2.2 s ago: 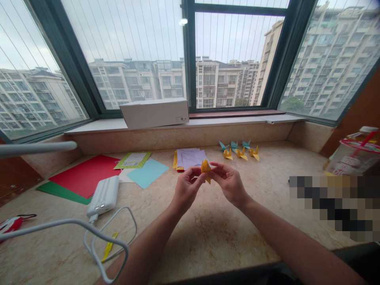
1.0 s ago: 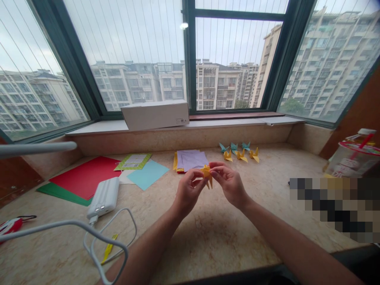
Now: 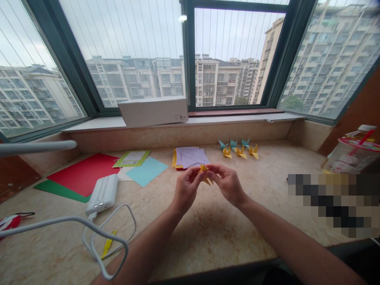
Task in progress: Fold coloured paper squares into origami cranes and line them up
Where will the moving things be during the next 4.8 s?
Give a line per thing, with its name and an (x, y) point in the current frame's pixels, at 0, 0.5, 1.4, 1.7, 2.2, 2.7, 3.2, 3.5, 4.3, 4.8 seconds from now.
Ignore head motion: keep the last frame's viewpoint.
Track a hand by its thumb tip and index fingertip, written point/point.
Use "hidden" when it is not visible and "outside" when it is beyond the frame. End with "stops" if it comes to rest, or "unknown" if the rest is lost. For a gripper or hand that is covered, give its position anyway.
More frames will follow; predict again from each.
left hand: (206, 173)/(204, 170) (204, 173)/(207, 168) (203, 171)/(205, 168) (205, 173)/(206, 168) (207, 175)/(207, 166) (206, 173)/(206, 170) (204, 173)/(205, 162) (207, 176)/(209, 174) (207, 174)/(207, 177) (208, 175)/(208, 177)

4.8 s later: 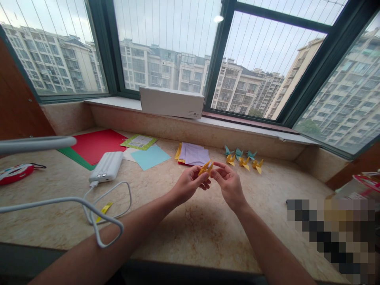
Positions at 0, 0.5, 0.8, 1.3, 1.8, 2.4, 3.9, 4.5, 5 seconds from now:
right hand: (212, 170)/(213, 162) (215, 169)/(214, 165) (215, 170)/(215, 166) (214, 175)/(213, 174) (213, 175)/(211, 175) (212, 174)/(208, 171) (208, 174)/(205, 172) (209, 173)/(206, 176) (211, 174)/(208, 173)

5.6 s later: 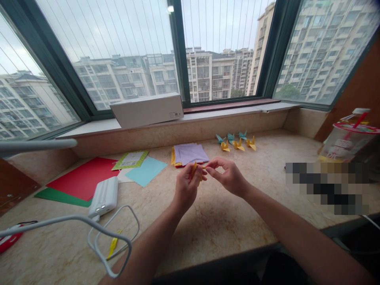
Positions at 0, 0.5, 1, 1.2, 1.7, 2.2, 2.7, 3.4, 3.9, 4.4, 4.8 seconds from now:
yellow origami crane: (195, 169) (196, 168) (197, 170) (201, 167) (206, 165) (206, 166) (206, 166) (213, 163) (213, 164) (202, 169) (201, 165)
left hand: (202, 168)/(203, 172) (203, 168)/(203, 174) (205, 169)/(205, 172) (205, 169)/(206, 169) (205, 169)/(200, 164) (205, 169)/(204, 167) (203, 168)/(200, 164) (209, 173)/(208, 176) (204, 168)/(206, 166) (200, 168)/(201, 170) (198, 166)/(196, 165)
right hand: (207, 170)/(205, 170) (206, 170)/(205, 173) (206, 170)/(207, 174) (208, 166)/(208, 168) (210, 162)/(210, 165) (213, 160)/(210, 168) (210, 162)/(206, 162) (218, 153)/(217, 151) (216, 156)/(215, 154) (209, 166)/(207, 160) (211, 163)/(209, 163)

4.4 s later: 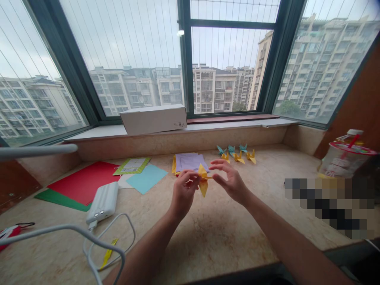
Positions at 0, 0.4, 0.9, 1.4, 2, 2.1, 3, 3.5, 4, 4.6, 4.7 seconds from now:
yellow origami crane: (203, 179) (202, 174) (209, 185) (212, 181) (216, 177) (216, 177) (209, 172) (207, 181) (205, 178) (208, 177) (212, 180)
left hand: (201, 178)/(202, 180) (199, 175)/(197, 175) (207, 183)/(208, 185) (209, 180)/(211, 189) (213, 185)/(216, 189) (213, 186)/(216, 190) (198, 175)/(201, 174) (194, 172)/(195, 172) (198, 177)/(199, 177) (189, 173)/(189, 175) (190, 173)/(190, 176)
right hand: (210, 176)/(208, 171) (212, 174)/(210, 174) (208, 178)/(205, 171) (211, 173)/(209, 171) (218, 166)/(216, 165) (218, 166)/(217, 165) (215, 169)/(215, 167) (208, 177)/(206, 178) (208, 176)/(207, 176) (210, 174)/(207, 174) (214, 174)/(211, 173)

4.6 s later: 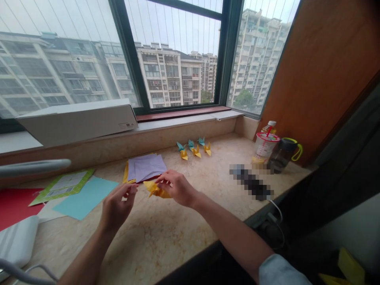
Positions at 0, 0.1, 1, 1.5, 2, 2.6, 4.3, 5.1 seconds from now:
yellow origami crane: (156, 188) (158, 192) (219, 163) (218, 165) stops
purple paper square: (147, 167) (147, 167) (147, 167) (147, 167) (147, 167) (147, 167) (156, 183) (157, 192)
left hand: (136, 188)/(138, 188) (137, 188)/(139, 189) (151, 195)/(152, 196) (152, 196)/(152, 198) (153, 197)/(154, 201) (153, 197)/(153, 203) unknown
right hand: (158, 185)/(154, 186) (161, 186)/(157, 185) (221, 156)/(219, 158) (221, 159)/(219, 159) (221, 158)/(219, 160) (223, 157)/(220, 155) (162, 177)/(159, 180) (159, 188)/(157, 185)

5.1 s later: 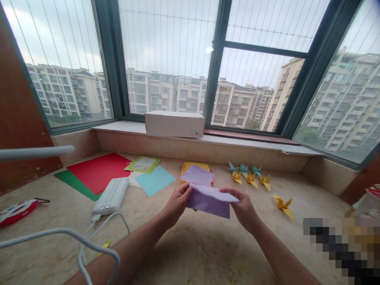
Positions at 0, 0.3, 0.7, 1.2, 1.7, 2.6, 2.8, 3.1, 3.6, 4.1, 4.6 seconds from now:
purple paper square: (209, 199) (207, 194) (205, 192) (201, 191) (203, 191) (210, 204) (205, 196) (205, 191) (204, 193) (205, 195) (209, 202)
left hand: (196, 186)/(200, 190) (198, 187)/(199, 189) (196, 185)/(194, 184) (201, 190)/(208, 192) (211, 204)/(216, 199) (207, 195)/(206, 193) (202, 190)/(197, 179) (209, 197)/(209, 192) (210, 200)/(210, 196) (206, 193)/(199, 192) (208, 203)/(207, 203)
right hand: (222, 196)/(219, 192) (226, 201)/(214, 197) (223, 190)/(221, 184) (215, 208)/(210, 207) (218, 198)/(216, 199) (212, 207)/(212, 192) (209, 214)/(208, 203) (216, 203)/(213, 203) (214, 199)/(212, 197) (213, 205)/(213, 201) (213, 208)/(207, 196)

